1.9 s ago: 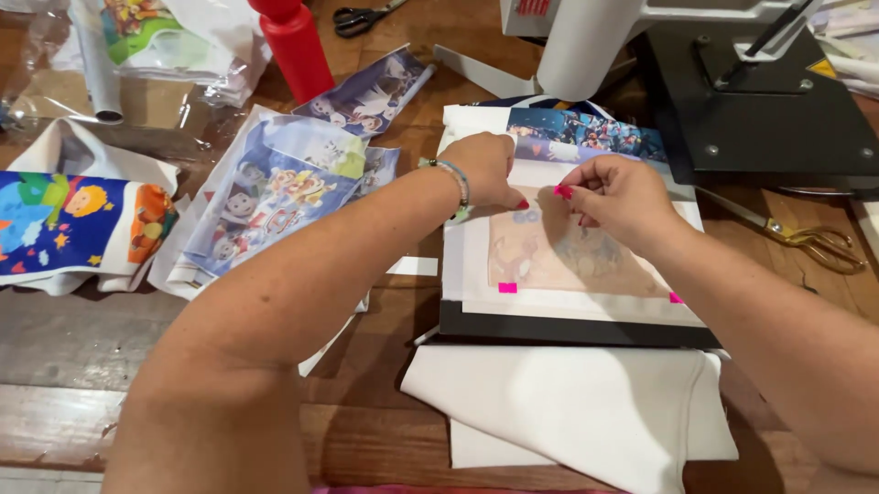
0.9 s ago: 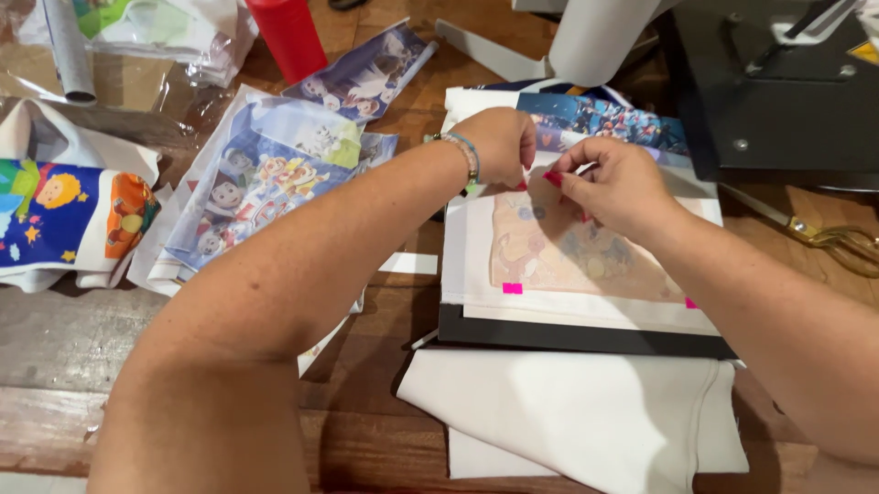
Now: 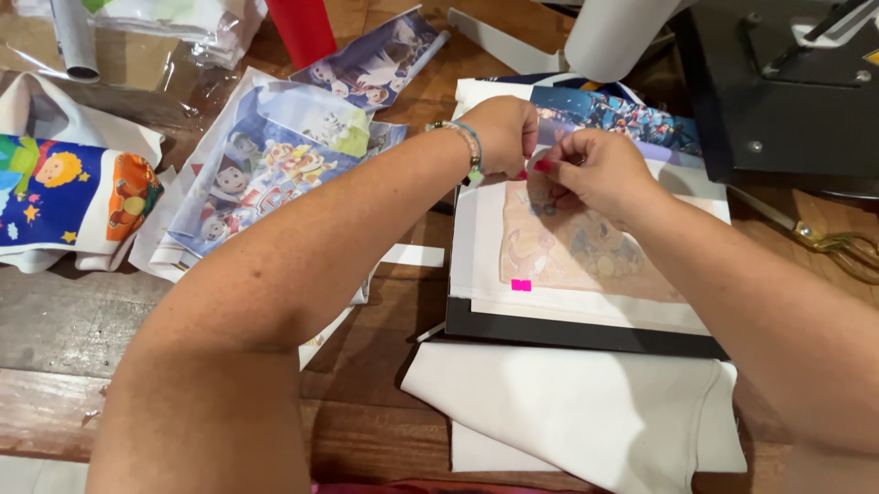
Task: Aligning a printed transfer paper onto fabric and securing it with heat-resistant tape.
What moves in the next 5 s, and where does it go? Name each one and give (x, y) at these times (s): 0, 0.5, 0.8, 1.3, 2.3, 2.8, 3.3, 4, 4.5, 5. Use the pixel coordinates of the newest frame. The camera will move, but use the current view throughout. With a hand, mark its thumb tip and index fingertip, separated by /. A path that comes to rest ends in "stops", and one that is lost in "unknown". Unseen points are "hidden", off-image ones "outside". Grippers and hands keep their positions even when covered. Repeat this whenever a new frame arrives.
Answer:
small piece of pink tape: (541, 166) (520, 173) (526, 172) (535, 169) stops
peach printed transfer paper: (593, 246) (596, 241) (596, 243) (599, 246) (613, 239) (606, 240) (605, 238) (609, 241) stops
left hand: (514, 176)/(523, 161) (512, 174)/(517, 155) (506, 172)/(508, 169) (503, 203)/(499, 207) (570, 187)/(577, 187) (660, 242)/(686, 236) (661, 249)/(685, 241) (683, 269)/(700, 250) (685, 266)/(697, 248) (674, 266)/(706, 245)
right hand: (543, 166)/(547, 164) (525, 170)/(533, 163) (524, 169)/(534, 157) (537, 169)/(536, 156) (718, 264)/(714, 242) (742, 227)/(739, 211) (738, 219)/(730, 203) (736, 215)/(729, 202) (743, 223)/(727, 196) (733, 223)/(712, 194)

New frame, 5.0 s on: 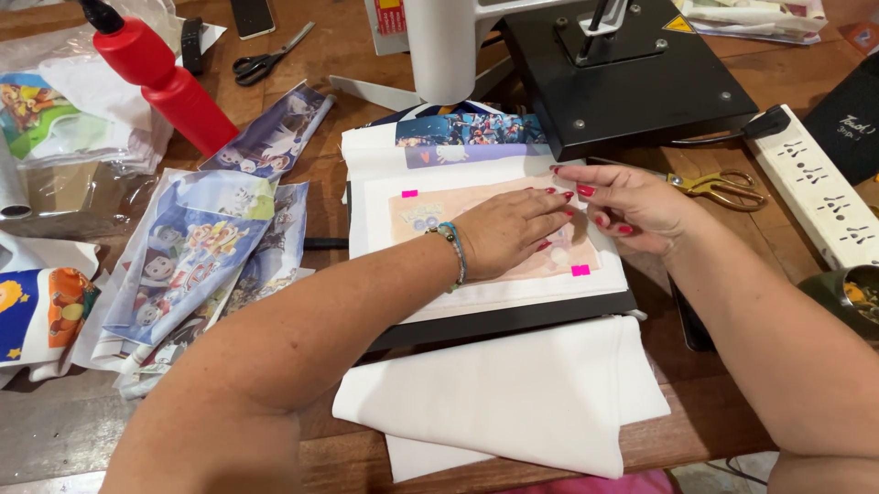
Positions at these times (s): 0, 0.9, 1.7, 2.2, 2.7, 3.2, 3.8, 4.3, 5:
pink tape roll: hidden hidden hidden (135, 441) (135, 441) (135, 441) (135, 441) (135, 441) (164, 447)
left hand: (550, 243)/(569, 218) (544, 240)/(562, 209) (514, 200)/(503, 184) (516, 194)/(504, 180) (510, 189)/(514, 179) (466, 191)/(475, 182) (531, 219)/(545, 195) (532, 223)/(536, 191) (129, 484)/(135, 481)
right hand: (584, 193)/(565, 172) (584, 206)/(569, 184) (576, 219)/(550, 196) (571, 219)/(548, 197) (576, 221)/(551, 198) (578, 220)/(553, 199) (579, 221)/(553, 198) (567, 219)/(547, 188) unknown

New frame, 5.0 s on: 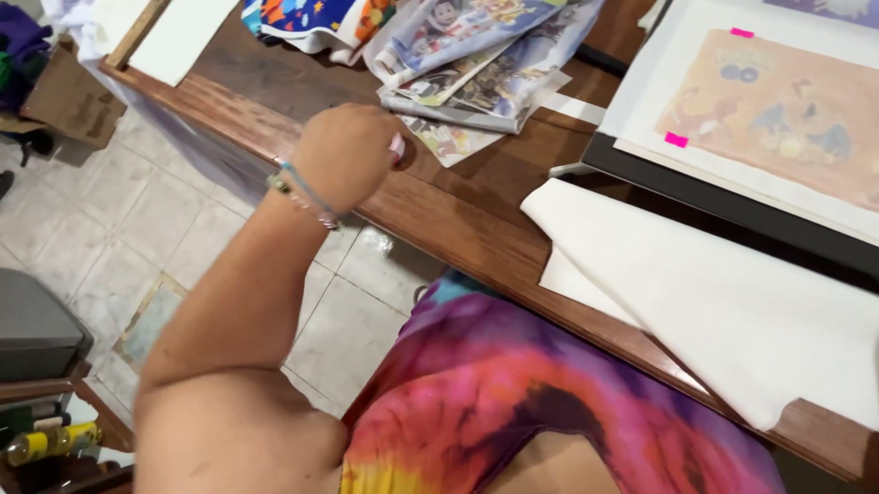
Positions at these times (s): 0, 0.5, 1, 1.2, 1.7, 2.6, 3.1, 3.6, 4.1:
pink tape roll: (398, 148) (373, 144) (857, 125) (877, 121) outside outside stops
left hand: (382, 148)/(383, 150) (392, 153)/(390, 132) outside outside outside outside outside outside outside

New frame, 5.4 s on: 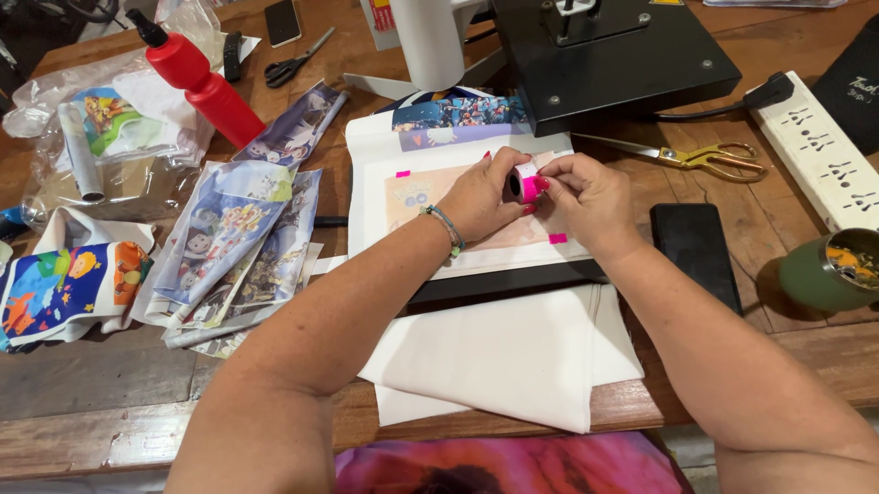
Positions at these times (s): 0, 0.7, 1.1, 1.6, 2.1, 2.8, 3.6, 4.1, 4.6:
small piece of pink tape: hidden hidden hidden hidden (540, 187) (558, 151) (537, 156) stops
right hand: (542, 179)/(540, 172) (542, 187)/(545, 170) (543, 184)/(544, 177) (550, 181)/(556, 177) (540, 186)/(548, 177) (564, 156)/(567, 153) (544, 161)/(558, 154) (541, 166)/(564, 167) (535, 164)/(555, 171)

